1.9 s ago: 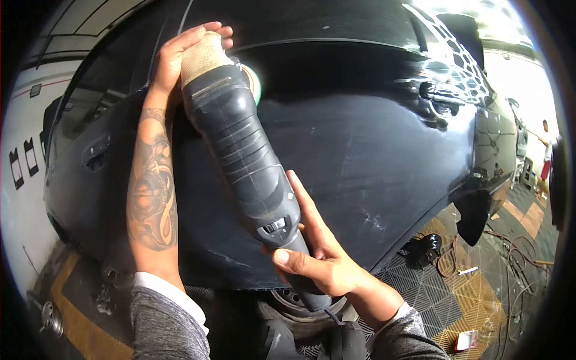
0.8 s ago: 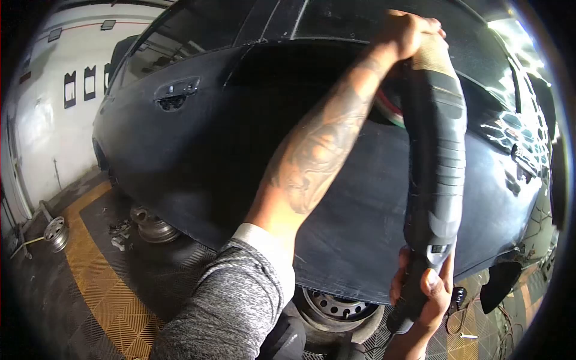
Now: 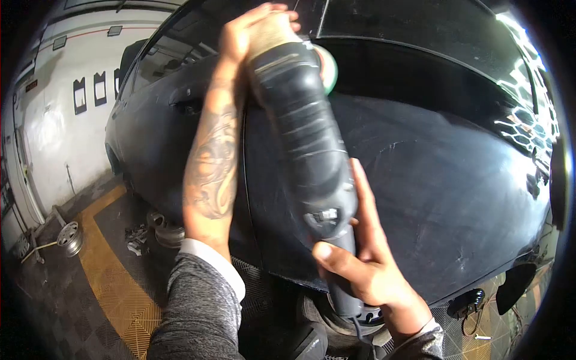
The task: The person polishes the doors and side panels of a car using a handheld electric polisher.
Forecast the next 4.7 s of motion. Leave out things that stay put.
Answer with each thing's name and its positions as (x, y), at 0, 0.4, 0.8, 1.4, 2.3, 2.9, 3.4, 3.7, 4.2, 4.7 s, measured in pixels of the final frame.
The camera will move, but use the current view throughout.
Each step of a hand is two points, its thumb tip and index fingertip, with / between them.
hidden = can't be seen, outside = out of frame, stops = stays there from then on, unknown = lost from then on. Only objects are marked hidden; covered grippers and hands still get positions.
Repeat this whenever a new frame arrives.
black electric polisher with green pad: (306, 148) (280, 147) (392, 163) (502, 196) (294, 138) (410, 155) (448, 177) (346, 153) (402, 164) (475, 177)
left hand: (264, 6)/(286, 8) (228, 16)/(248, 17) outside/(358, 4) (514, 68)/(503, 64) (269, 9)/(266, 25) (381, 2)/(370, 16) (451, 30)/(431, 34) (335, 6)/(323, 20) (393, 14)/(376, 23) (474, 46)/(451, 30)
right hand: (319, 248)/(356, 159) (306, 246)/(336, 156) (417, 284)/(432, 191) (500, 292)/(500, 247) (316, 236)/(341, 151) (460, 279)/(455, 189) (468, 294)/(473, 213) (376, 270)/(398, 176) (424, 294)/(438, 197) (477, 296)/(482, 228)

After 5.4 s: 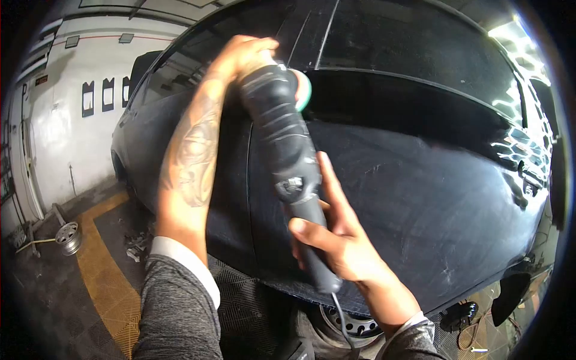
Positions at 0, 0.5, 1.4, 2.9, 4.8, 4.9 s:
black electric polisher with green pad: (286, 151) (357, 154) (322, 153) (425, 174) hidden (420, 166)
left hand: (276, 43)/(272, 53) (351, 35)/(343, 44) (313, 37)/(306, 47) (425, 47)/(410, 44) unknown
right hand: (294, 228)/(324, 160) (372, 248)/(393, 176) (329, 238)/(357, 168) (431, 267)/(446, 204) unknown

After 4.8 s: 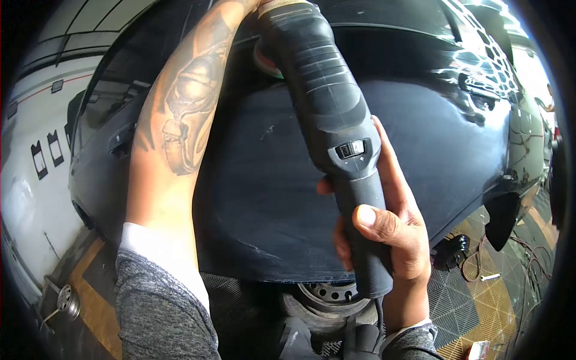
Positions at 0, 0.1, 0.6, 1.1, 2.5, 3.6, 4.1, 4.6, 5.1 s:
black electric polisher with green pad: hidden (304, 111) (212, 125) (167, 160) (334, 141) (215, 164) (297, 149) (406, 147) (387, 147)

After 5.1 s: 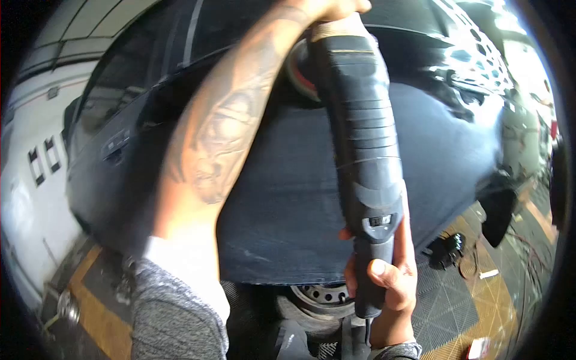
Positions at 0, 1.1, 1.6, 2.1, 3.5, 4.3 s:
black electric polisher with green pad: (364, 148) (158, 184) (232, 164) (337, 151) (161, 184) (263, 165)
left hand: (364, 4)/(338, 1) (137, 76)/(137, 88) (223, 30)/(216, 45) (331, 5)/(309, 13) (139, 75)/(140, 87) (249, 22)/(238, 38)
right hand: (373, 267)/(392, 188) (169, 255)/(185, 184) (250, 272)/(278, 189) (354, 269)/(366, 192) (170, 254)/(188, 185) (285, 281)/(313, 195)

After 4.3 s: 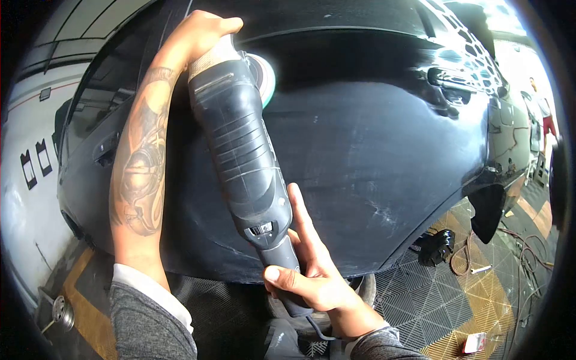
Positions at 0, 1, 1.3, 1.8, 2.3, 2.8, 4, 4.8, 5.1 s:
black electric polisher with green pad: (245, 162) (411, 148) (425, 155) (376, 148) (225, 162) (157, 185) (220, 179) (397, 151) (359, 141)
left hand: (233, 26)/(223, 41) (418, 27)/(394, 21) (449, 49)/(428, 36) (374, 22)/(353, 10) (206, 34)/(198, 41) (126, 85)/(129, 95) (203, 43)/(196, 57) (383, 24)/(371, 14) (342, 16)/(329, 13)
right hand: (266, 273)/(293, 190) (428, 244)/(421, 185) (427, 244)/(430, 192) (383, 226)/(389, 181) (218, 240)/(254, 169) (162, 240)/(177, 173) (232, 260)/(265, 190) (376, 236)/(412, 181) (339, 239)/(377, 179)

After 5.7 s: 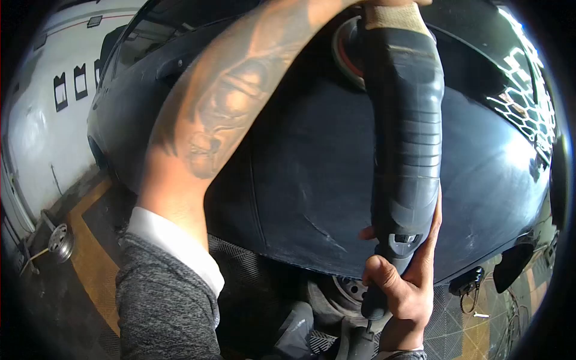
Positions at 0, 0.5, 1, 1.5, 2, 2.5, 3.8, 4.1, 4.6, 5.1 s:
black electric polisher with green pad: (431, 150) (289, 123) (286, 130) (330, 139) (254, 135) (331, 128) (345, 101) (287, 95) (432, 116) (505, 161)

